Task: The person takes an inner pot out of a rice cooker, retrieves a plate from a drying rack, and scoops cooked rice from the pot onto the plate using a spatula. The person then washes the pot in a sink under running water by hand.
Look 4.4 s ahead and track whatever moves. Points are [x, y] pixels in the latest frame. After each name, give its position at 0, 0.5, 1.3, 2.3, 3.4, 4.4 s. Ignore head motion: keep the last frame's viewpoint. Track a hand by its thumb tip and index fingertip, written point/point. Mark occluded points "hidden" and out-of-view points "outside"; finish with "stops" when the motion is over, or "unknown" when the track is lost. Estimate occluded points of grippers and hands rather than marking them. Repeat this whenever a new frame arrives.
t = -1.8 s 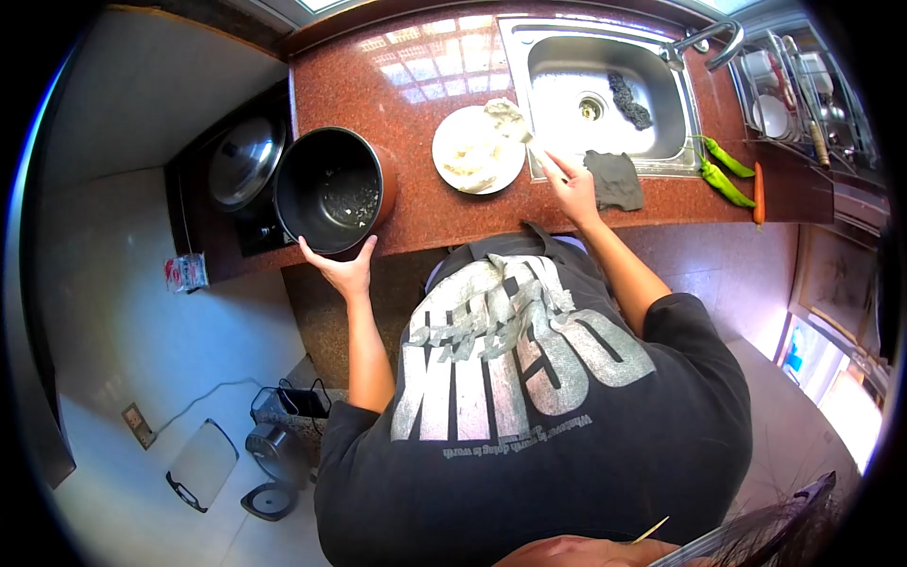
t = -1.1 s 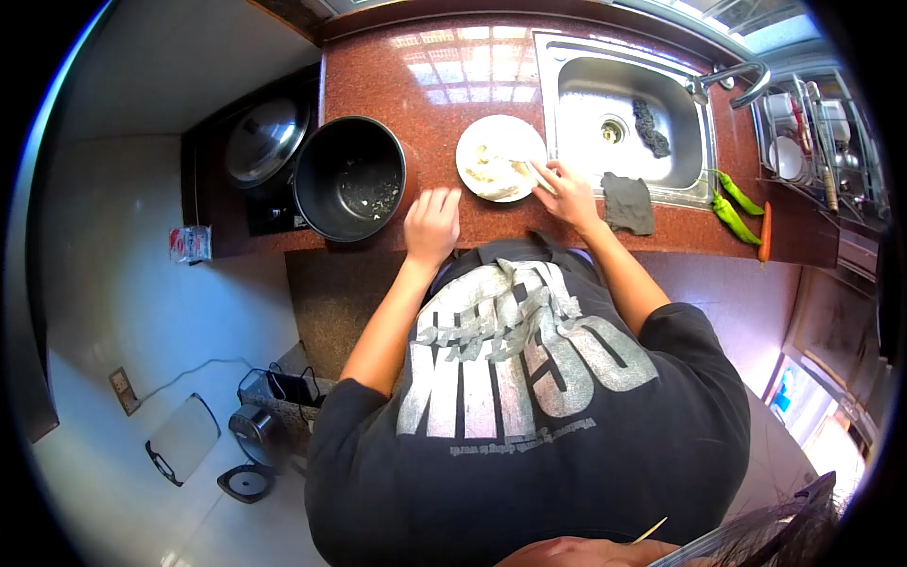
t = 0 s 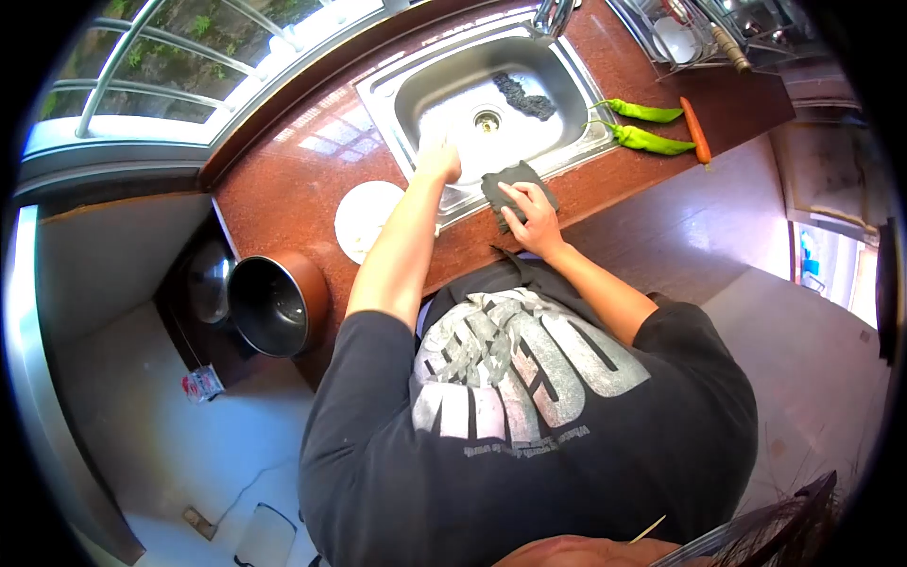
copper-colored inner pot with black interior: [276, 305] [276, 305] [248, 291] [405, 111] [410, 131] [414, 132]
chrome faucet handle: [543, 24] [543, 24] [524, 25] [462, 59] stops
left hand: [454, 158]/[448, 140] [466, 156]/[443, 139] [281, 305]/[287, 293] [405, 189]/[408, 186] [417, 190]/[395, 180] [415, 188]/[397, 179]
right hand: [508, 210]/[505, 187] [502, 218]/[492, 204] [516, 60]/[521, 38] [546, 141]/[541, 127] [447, 147]/[458, 142] [453, 189]/[452, 190]

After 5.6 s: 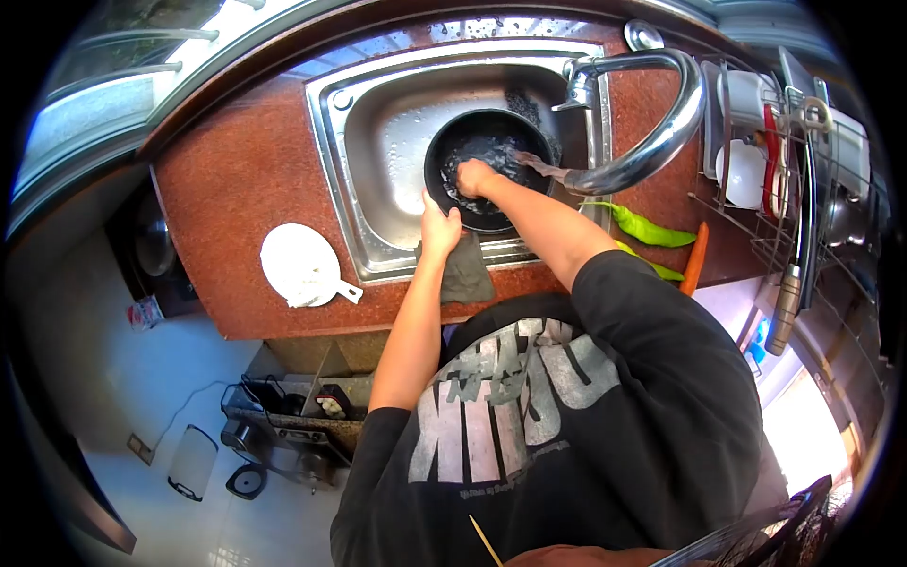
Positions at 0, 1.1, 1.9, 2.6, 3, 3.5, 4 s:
right hand: [460, 183]/[465, 178] [469, 146]/[467, 145] [469, 160]/[470, 159] [477, 157]/[479, 156] [473, 159]/[471, 156] [468, 153]/[465, 149] [467, 154]/[466, 151]

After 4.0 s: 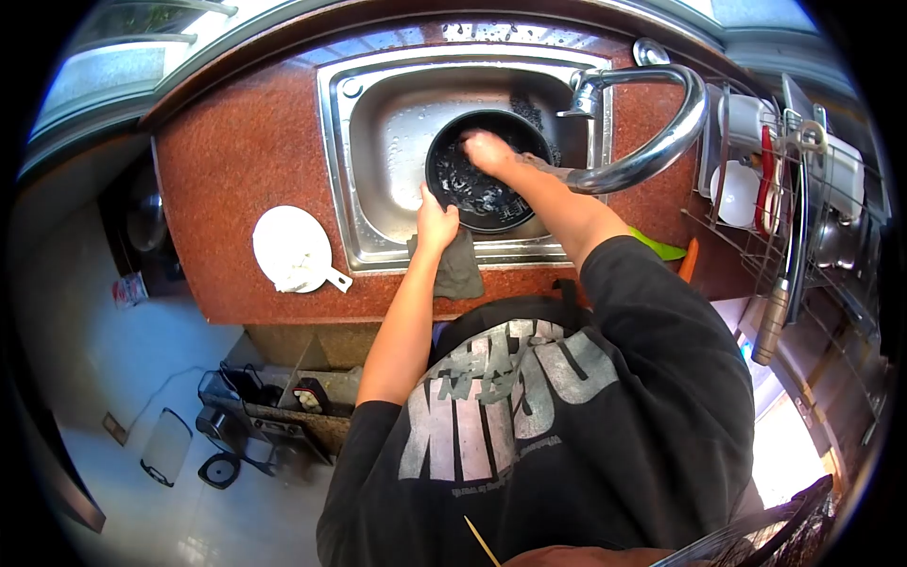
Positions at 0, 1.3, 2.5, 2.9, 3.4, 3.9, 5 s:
right hand: [468, 154]/[467, 152] [469, 178]/[466, 175] [493, 170]/[495, 167] [493, 174]/[499, 170] [496, 152]/[494, 146] [470, 206]/[469, 198] [509, 177]/[511, 172]

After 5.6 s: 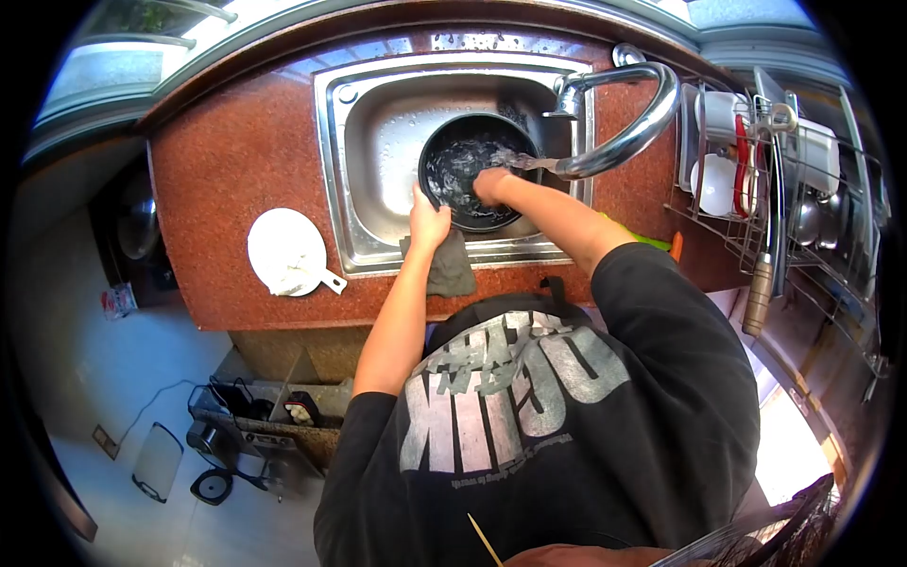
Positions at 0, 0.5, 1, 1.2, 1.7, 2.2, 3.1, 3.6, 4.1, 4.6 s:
right hand: [488, 200]/[487, 194] [451, 195]/[443, 176] [455, 198]/[444, 180] [452, 193]/[448, 179] [452, 196]/[448, 182] [464, 208]/[466, 203] [491, 189]/[491, 186] [462, 211]/[459, 200] [447, 157]/[445, 149] [498, 187]/[496, 187]

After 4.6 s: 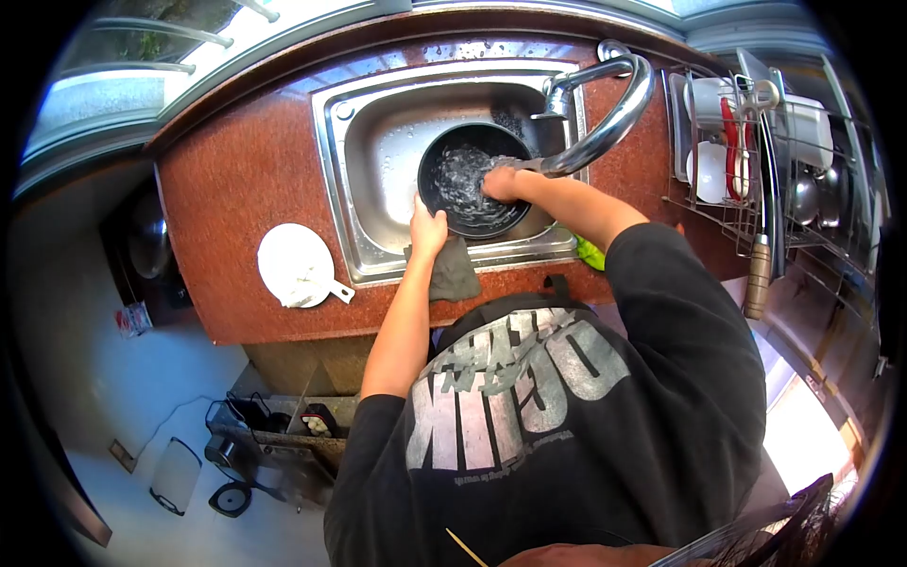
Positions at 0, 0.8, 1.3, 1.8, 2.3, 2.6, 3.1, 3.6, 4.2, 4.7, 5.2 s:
copper-colored inner pot with black interior: [476, 179] [476, 178] [475, 176] [477, 177] [478, 177] [477, 177] [476, 175] [474, 176] [477, 175] [470, 179] [442, 168]
left hand: [438, 210]/[422, 184] [431, 202]/[429, 188] [438, 202]/[425, 190] [439, 201]/[425, 189] [424, 194]/[422, 191] [421, 193]/[429, 192] [421, 194]/[430, 195] [441, 199]/[424, 190] [445, 208]/[449, 212] [439, 211]/[443, 203] [406, 209]/[377, 179]
right hand: [497, 192]/[496, 192] [438, 193]/[422, 187] [501, 180]/[503, 176] [482, 215]/[486, 211] [442, 149]/[437, 144] [500, 140]/[498, 140] [442, 162]/[435, 152] [507, 186]/[489, 174] [525, 122]/[506, 105] [520, 166]/[522, 147] [496, 163]/[500, 151]

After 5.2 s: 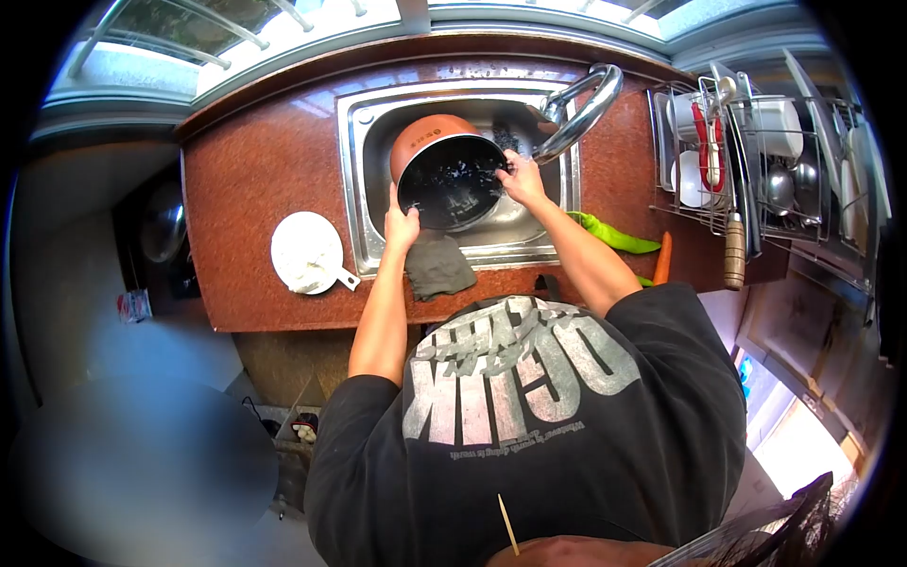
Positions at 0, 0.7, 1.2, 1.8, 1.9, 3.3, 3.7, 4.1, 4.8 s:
copper-colored inner pot with black interior: [448, 173] [425, 150] [413, 141] [408, 168] [412, 161] [469, 178] [468, 178] [495, 190] [512, 192]
left hand: [413, 208]/[390, 180] [384, 196]/[355, 165] [372, 189]/[328, 165] [368, 213]/[315, 211] [374, 213]/[337, 191] [451, 227]/[406, 205] [451, 228]/[406, 206] [471, 236]/[471, 221] [488, 241]/[490, 240]
right hand: [497, 171]/[500, 160] [483, 155]/[485, 149] [485, 144]/[479, 128] [484, 152]/[479, 133] [489, 154]/[486, 139] [541, 169]/[541, 154] [577, 147]/[551, 134] [591, 155]/[561, 171] [498, 167]/[499, 165]

